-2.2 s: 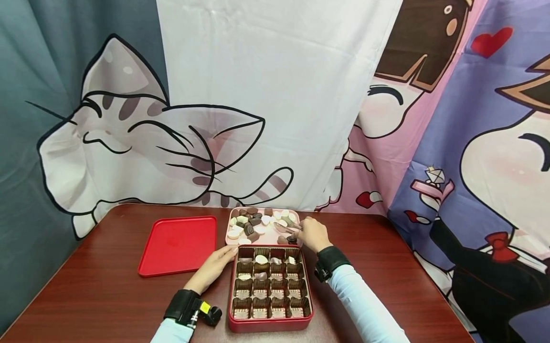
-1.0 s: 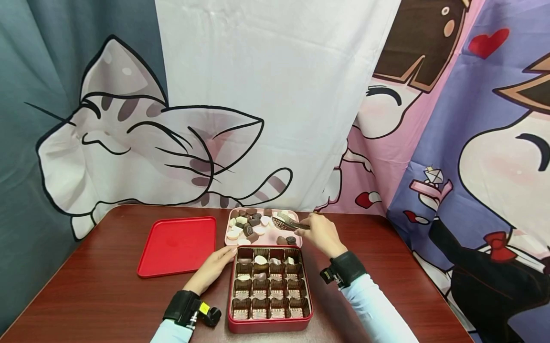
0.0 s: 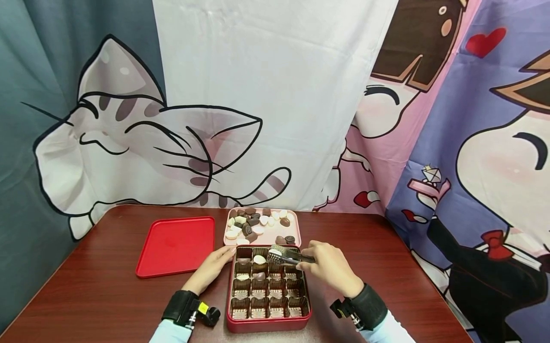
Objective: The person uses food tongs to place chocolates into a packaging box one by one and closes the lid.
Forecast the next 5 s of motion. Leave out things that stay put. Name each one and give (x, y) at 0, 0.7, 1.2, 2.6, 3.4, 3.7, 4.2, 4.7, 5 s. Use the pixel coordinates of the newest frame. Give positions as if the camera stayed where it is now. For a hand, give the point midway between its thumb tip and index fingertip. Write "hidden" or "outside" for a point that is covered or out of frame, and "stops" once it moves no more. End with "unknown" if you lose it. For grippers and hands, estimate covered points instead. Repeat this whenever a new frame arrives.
metal food tongs: (289, 256) (289, 262) (292, 253) (261, 224) (258, 225) (259, 225) (268, 220) (282, 224) (293, 235)
dark chocolate piece: (253, 222) (253, 222) (253, 222) (253, 222) (252, 223) (252, 223) (258, 218) (269, 223) (277, 231)
right hand: (293, 261) (294, 267) (294, 257) (262, 234) (259, 234) (262, 234) (269, 230) (286, 237) (295, 243)

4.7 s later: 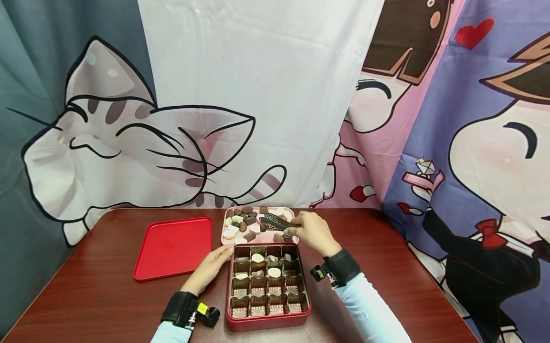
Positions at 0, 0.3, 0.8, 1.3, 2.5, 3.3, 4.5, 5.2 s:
metal food tongs: (278, 222) (289, 232) (305, 252) (309, 250) (293, 221) (292, 222) (274, 248) (262, 281)
dark chocolate piece: (266, 221) (274, 230) (288, 251) (290, 272) stops
brown oval chocolate: (281, 219) (281, 219) (281, 219) (281, 219) (281, 219) (283, 220) (253, 246) (241, 284)
right hand: (283, 235) (292, 240) (310, 261) (311, 259) (295, 230) (292, 230) (276, 251) (267, 280)

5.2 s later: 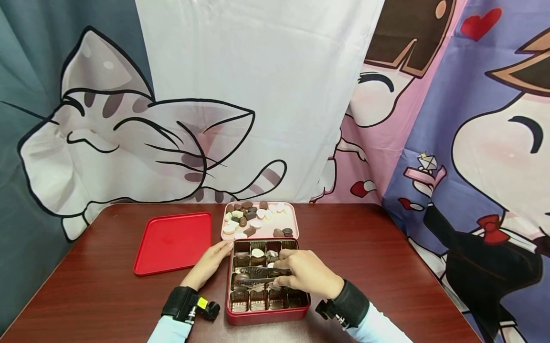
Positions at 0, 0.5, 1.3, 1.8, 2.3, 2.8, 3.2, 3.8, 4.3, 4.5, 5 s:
metal food tongs: (261, 276) (265, 263) (279, 223) (275, 226) (271, 223) (271, 225) (273, 223) (286, 229) (285, 248) (284, 256) (282, 275)
white round chocolate: (255, 223) (255, 223) (255, 223) (255, 223) (255, 223) (258, 224) (261, 222) (268, 226) (265, 246) (262, 255) (259, 278)
right hand: (267, 276) (269, 263) (284, 230) (279, 231) (271, 229) (274, 230) (277, 230) (289, 232) (290, 249) (291, 255) (286, 272)

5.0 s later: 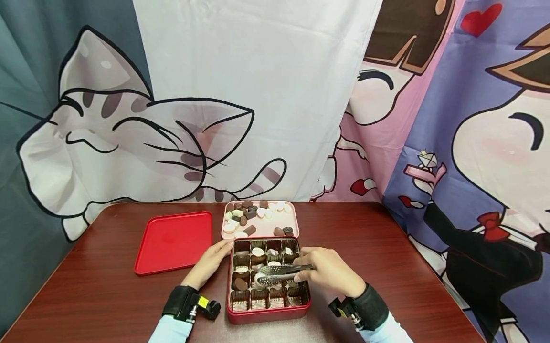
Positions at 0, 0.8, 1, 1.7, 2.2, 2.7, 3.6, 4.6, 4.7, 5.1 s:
metal food tongs: (283, 273) (299, 235) (307, 229) (299, 226) (296, 224) (295, 226) (300, 223) (297, 258) (296, 262) (295, 268)
dark round chocolate: (288, 231) (288, 231) (288, 231) (288, 231) (288, 231) (286, 227) (286, 220) (279, 259) (277, 265) (276, 274)
right hand: (286, 271) (302, 242) (309, 237) (304, 230) (299, 231) (297, 234) (304, 231) (301, 263) (301, 266) (300, 271)

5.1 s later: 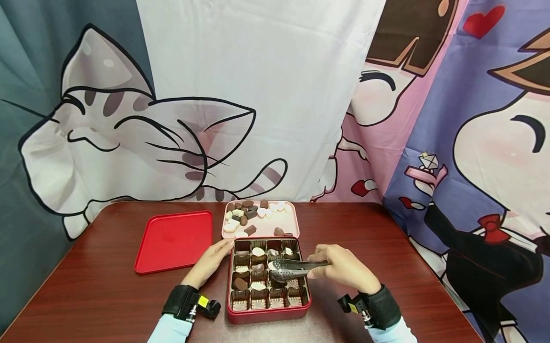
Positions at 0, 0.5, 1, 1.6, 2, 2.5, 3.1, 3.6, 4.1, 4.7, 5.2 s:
metal food tongs: (296, 269) (294, 240) (273, 225) (262, 226) (260, 225) (261, 226) (263, 225) (276, 222) (299, 236) (309, 265) (307, 251)
brown rectangular chocolate: (250, 230) (250, 230) (250, 230) (250, 230) (250, 230) (251, 229) (254, 225) (265, 224) (286, 239) (293, 273) (293, 281)
right hand: (300, 271) (295, 246) (276, 232) (264, 233) (264, 232) (264, 233) (268, 231) (280, 232) (305, 242) (318, 266) (312, 255)

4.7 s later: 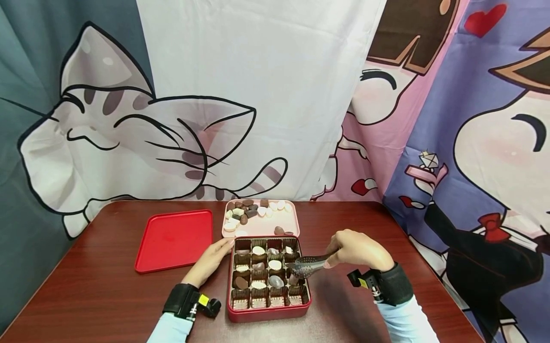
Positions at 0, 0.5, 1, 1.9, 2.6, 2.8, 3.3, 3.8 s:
metal food tongs: (309, 264) (308, 250) (295, 225) (288, 229) (289, 226) (290, 225) (290, 219) (280, 230)
milk chocolate piece: (279, 231) (279, 231) (279, 231) (279, 231) (281, 227) (281, 225) (280, 217) (267, 229)
right hand: (318, 265) (313, 254) (299, 232) (290, 235) (290, 232) (291, 231) (292, 225) (284, 237)

